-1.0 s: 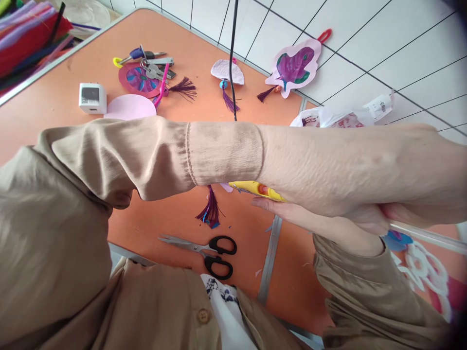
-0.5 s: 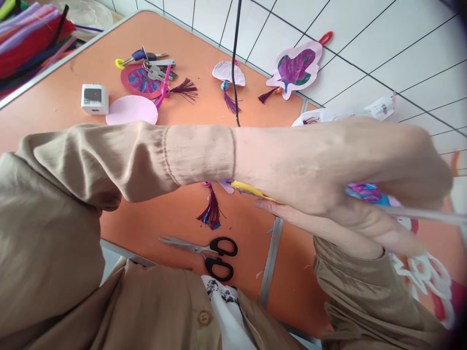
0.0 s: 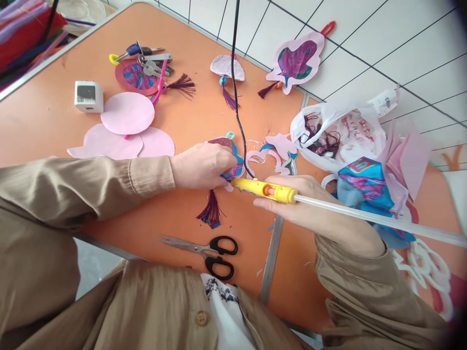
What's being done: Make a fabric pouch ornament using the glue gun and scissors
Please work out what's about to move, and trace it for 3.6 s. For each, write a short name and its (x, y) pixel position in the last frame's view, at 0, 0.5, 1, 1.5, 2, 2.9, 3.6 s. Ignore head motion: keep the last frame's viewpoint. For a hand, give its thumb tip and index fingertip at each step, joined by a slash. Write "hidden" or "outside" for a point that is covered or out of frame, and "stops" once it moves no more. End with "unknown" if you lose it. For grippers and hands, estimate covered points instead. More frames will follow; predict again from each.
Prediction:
yellow hot glue gun with glue stick: (264, 190) (262, 189) (264, 192) (264, 191) (265, 191) (262, 191) (256, 184)
left hand: (226, 182)/(220, 179) (217, 169)/(212, 175) (211, 169)/(208, 170) (212, 169)/(208, 171) (210, 169)/(207, 170) (212, 170)/(208, 171) (213, 172)/(210, 176)
right hand: (254, 199)/(275, 202) (252, 198)/(279, 201) (253, 203)/(279, 205) (251, 203)/(280, 204) (253, 203)/(281, 203) (250, 203)/(280, 205) (244, 196)/(279, 197)

